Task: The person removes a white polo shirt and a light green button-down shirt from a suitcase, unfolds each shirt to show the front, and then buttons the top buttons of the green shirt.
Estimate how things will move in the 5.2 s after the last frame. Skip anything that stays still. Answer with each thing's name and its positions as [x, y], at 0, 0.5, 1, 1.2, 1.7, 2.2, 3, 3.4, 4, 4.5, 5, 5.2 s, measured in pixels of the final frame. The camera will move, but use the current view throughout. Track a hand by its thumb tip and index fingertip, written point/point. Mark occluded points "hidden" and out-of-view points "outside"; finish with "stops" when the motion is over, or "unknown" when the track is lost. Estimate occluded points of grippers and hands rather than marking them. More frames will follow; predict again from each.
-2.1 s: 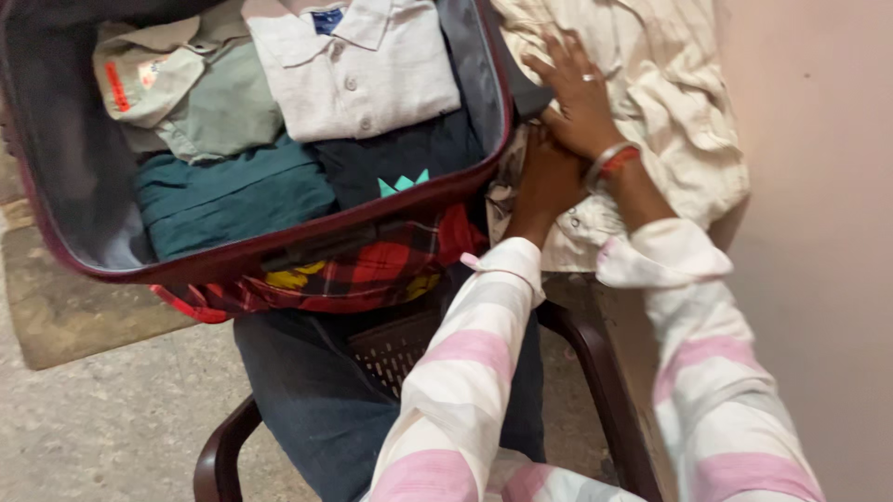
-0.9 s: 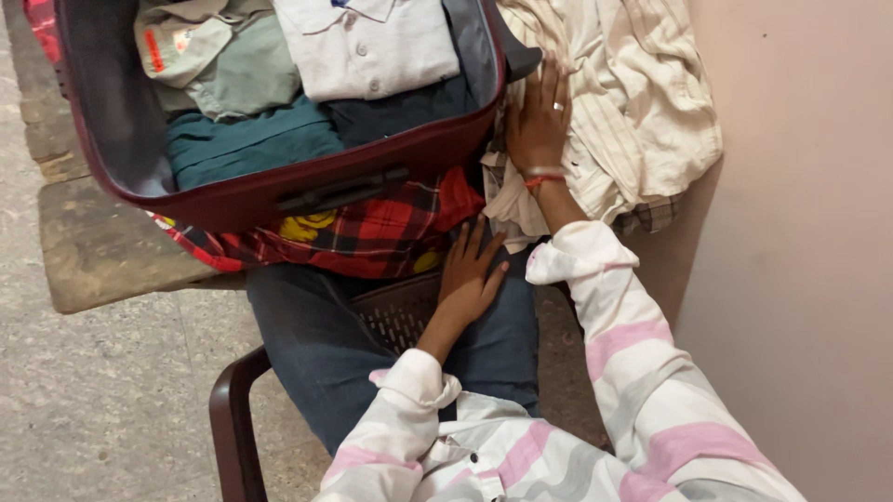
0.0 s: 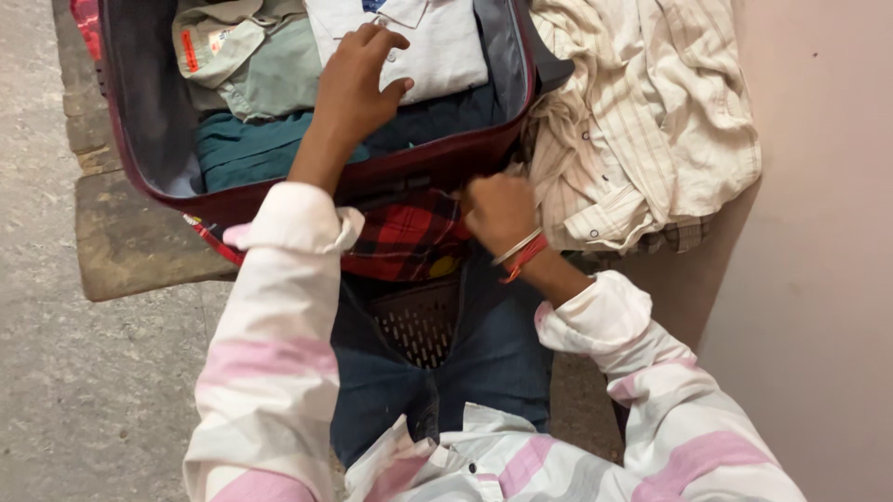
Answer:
white polo shirt: [402, 47] [411, 46] [412, 48] [404, 40] [390, 19] [378, 64] [393, 193] [398, 193] [402, 204] stops
left hand: [411, 86]/[405, 45] [423, 114]/[425, 41] [402, 98]/[423, 38] [396, 81]/[416, 38] [362, 45]/[369, 1] [334, 93]/[330, 45] [391, 282]/[407, 253] [343, 254]/[319, 231] [351, 269]/[349, 249] [357, 266]/[347, 248] [362, 291]/[361, 274] [357, 314]/[365, 275]
right hand: [463, 203]/[481, 204] [423, 232]/[440, 230] [422, 232]/[442, 232] [425, 233]/[445, 233] [424, 271]/[432, 271] [418, 253]/[417, 250] [472, 228]/[463, 197] [476, 226]/[464, 207] [492, 228]/[473, 216] [511, 207]/[473, 200] [503, 214]/[471, 206] [501, 221]/[469, 217]

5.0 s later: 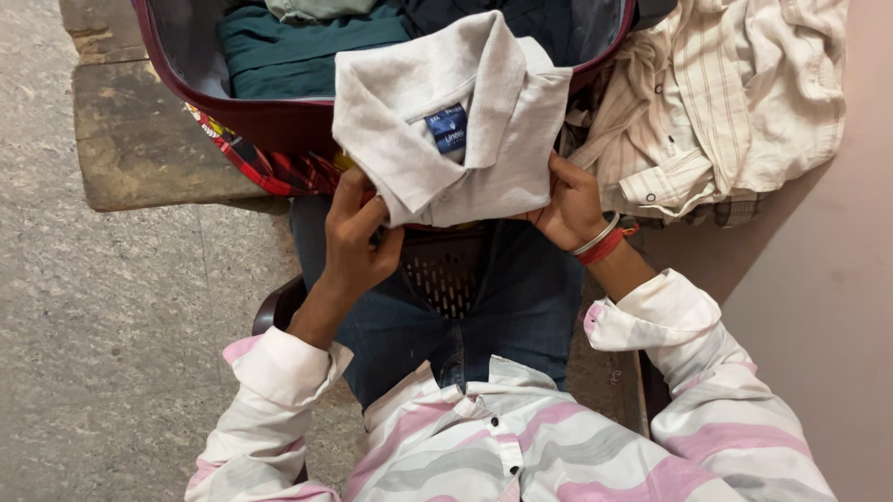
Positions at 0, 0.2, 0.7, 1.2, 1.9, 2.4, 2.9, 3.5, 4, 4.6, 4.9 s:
white polo shirt: [451, 125] [446, 132] [459, 160] [458, 161] [460, 152] [463, 170] [464, 188] [457, 199] [457, 197] [463, 201] [449, 206]
left hand: [398, 216]/[401, 197] [390, 240]/[405, 199] [413, 285]/[431, 273] [424, 250]/[440, 249] [371, 163]/[387, 145] [375, 190]/[385, 174] [380, 179]/[394, 178] [366, 167]/[389, 164] [394, 198]/[374, 132] [397, 202]/[407, 177] [375, 166]/[389, 168]
right hand: [553, 153]/[516, 141] [548, 161]/[512, 153] [540, 170]/[511, 159] [532, 167]/[507, 157] [516, 205]/[500, 191] [498, 216]/[497, 173] [488, 206]/[506, 137] [502, 175]/[507, 164] [529, 150]/[518, 167] [527, 146]/[515, 150] [518, 153]/[510, 129]

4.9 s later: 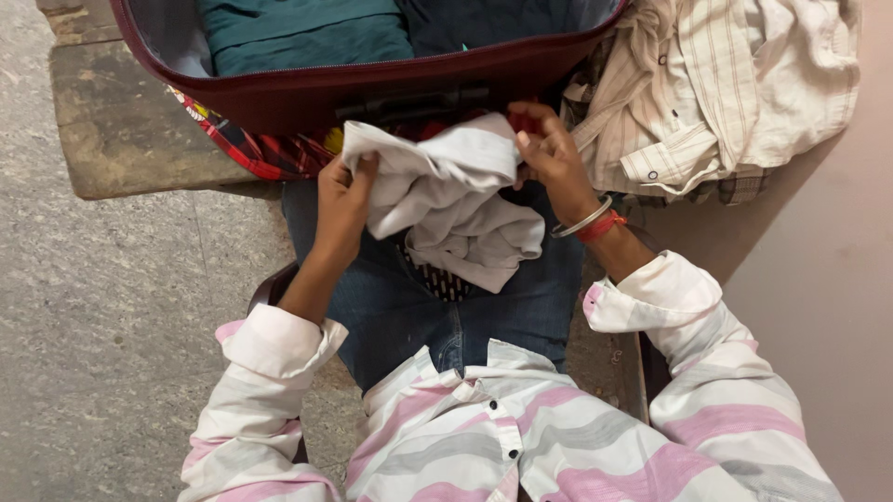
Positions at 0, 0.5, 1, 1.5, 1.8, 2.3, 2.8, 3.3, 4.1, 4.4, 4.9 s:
white polo shirt: [449, 192] [435, 175] [445, 192] [453, 207] [449, 204] [434, 187] [466, 200] [467, 198] [467, 196] [469, 188] [446, 177]
left hand: [373, 153]/[388, 155] [362, 149]/[391, 161] [391, 167]/[419, 176] [407, 180]/[435, 190] [392, 171]/[429, 178] [322, 135]/[337, 137] [431, 208]/[446, 191] [450, 235]/[487, 217] [448, 227]/[474, 209] [430, 199]/[436, 194] [333, 150]/[310, 153]
right hand: [518, 137]/[511, 113] [482, 184]/[489, 127] [482, 193]/[490, 159] [488, 189]/[483, 151] [479, 215]/[475, 176] [493, 175]/[494, 170] [504, 156]/[498, 162] [503, 159]/[493, 164] [506, 151]/[497, 158] [524, 131]/[516, 141] [571, 103]/[568, 93]

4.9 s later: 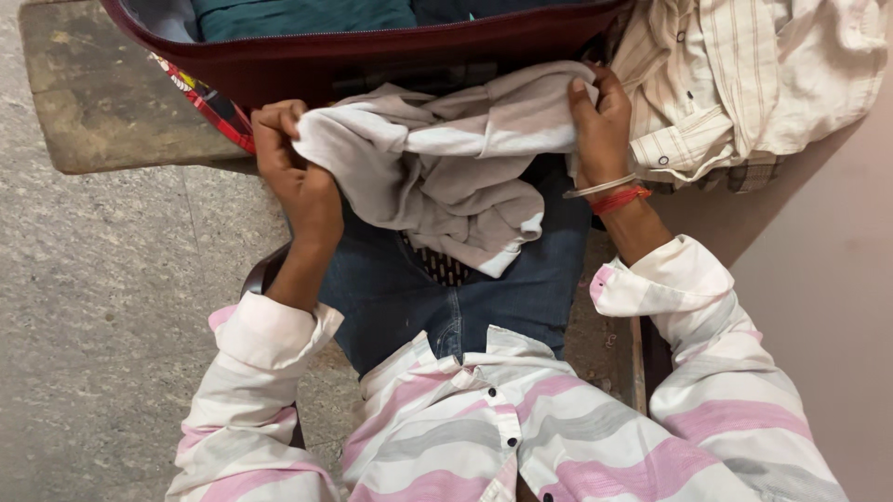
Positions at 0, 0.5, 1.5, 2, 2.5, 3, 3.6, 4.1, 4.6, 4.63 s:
white polo shirt: [444, 160] [436, 167] [416, 166] [428, 169] [437, 161] [450, 160] [427, 164] [421, 161] [428, 176] [428, 177]
left hand: [323, 131]/[299, 135] [321, 127]/[300, 130] [274, 112]/[258, 112] [411, 188]/[418, 185] [444, 246]/[475, 213] [449, 240]/[442, 228] [386, 146]/[387, 163] [406, 158]/[404, 182] [371, 127]/[368, 175] [371, 127]/[368, 176]
right hand: [576, 82]/[573, 71] [514, 149]/[510, 140] [462, 195]/[458, 176] [496, 139]/[500, 124] [550, 112]/[541, 83] [579, 84]/[578, 60] [511, 140]/[496, 131] [437, 229]/[437, 180] [485, 140]/[477, 158] [489, 137]/[480, 155]

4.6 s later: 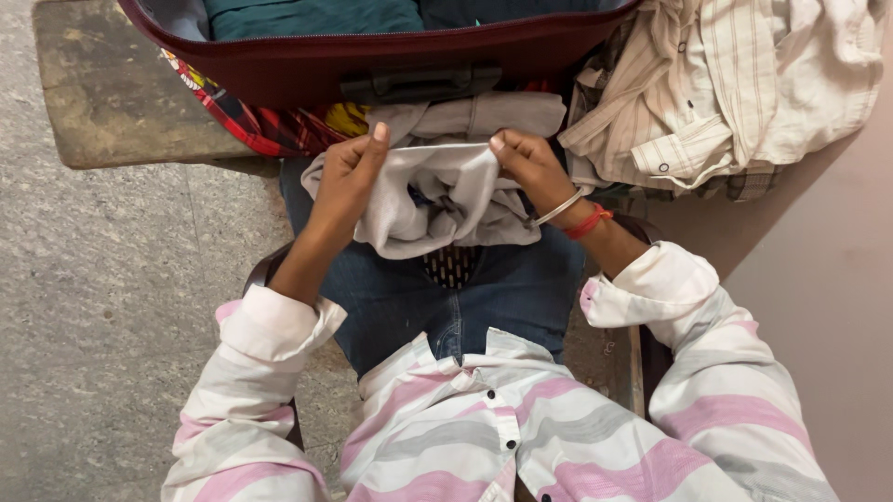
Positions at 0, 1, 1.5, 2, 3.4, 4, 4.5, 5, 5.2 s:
white polo shirt: [435, 181] [443, 184] [446, 178] [448, 176] [461, 150] [437, 146] [450, 140] [464, 160] [473, 178]
left hand: [382, 131]/[376, 179] [416, 172]/[419, 191] [434, 199]/[422, 143] [411, 162]/[412, 145] [411, 187]/[395, 141] [368, 133]/[373, 104] [323, 124]/[304, 123] [339, 229]/[309, 220] [298, 258]/[285, 249]
right hand: [496, 144]/[486, 162] [517, 120]/[505, 143] [521, 116]/[506, 133] [521, 114]/[505, 130] [555, 98]/[535, 104] [498, 175]/[493, 144] [613, 74]/[626, 79] [691, 77]/[684, 61] [774, 84]/[757, 78]

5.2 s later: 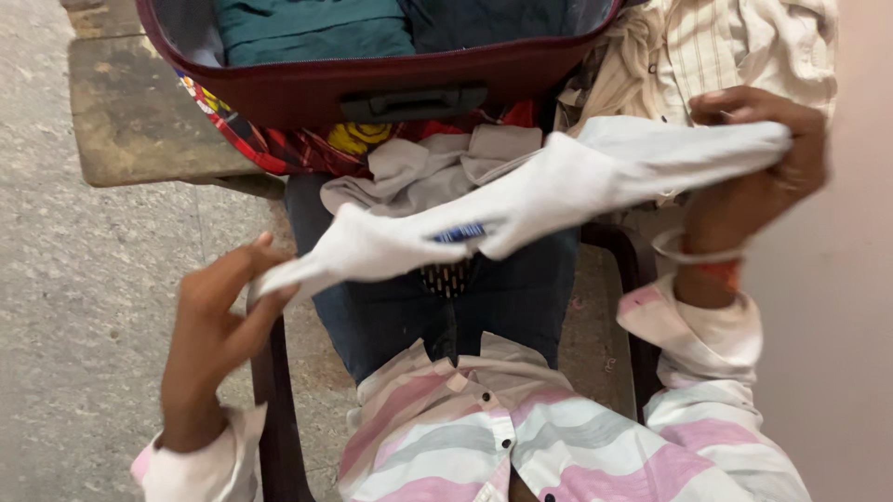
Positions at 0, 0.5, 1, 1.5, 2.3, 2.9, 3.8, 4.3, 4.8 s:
white polo shirt: [467, 202] [447, 328] [428, 71] [438, 90] [437, 115] [422, 225] [436, 184] [415, 182] [419, 183]
left hand: [300, 282]/[287, 273] [248, 500]/[221, 486] [248, 37]/[237, 38] [358, 200]/[330, 166] [260, 190]/[248, 182] [331, 427]/[337, 404] [267, 102]/[252, 105] [194, 142]/[187, 149] [409, 158]/[400, 126]
right hand: [745, 112]/[730, 107] [787, 307]/[754, 306] outside [516, 194]/[535, 182] [631, 139]/[599, 127] [565, 341]/[563, 327] [546, 70]/[560, 76] [492, 121]/[497, 111] [469, 147]/[467, 132]

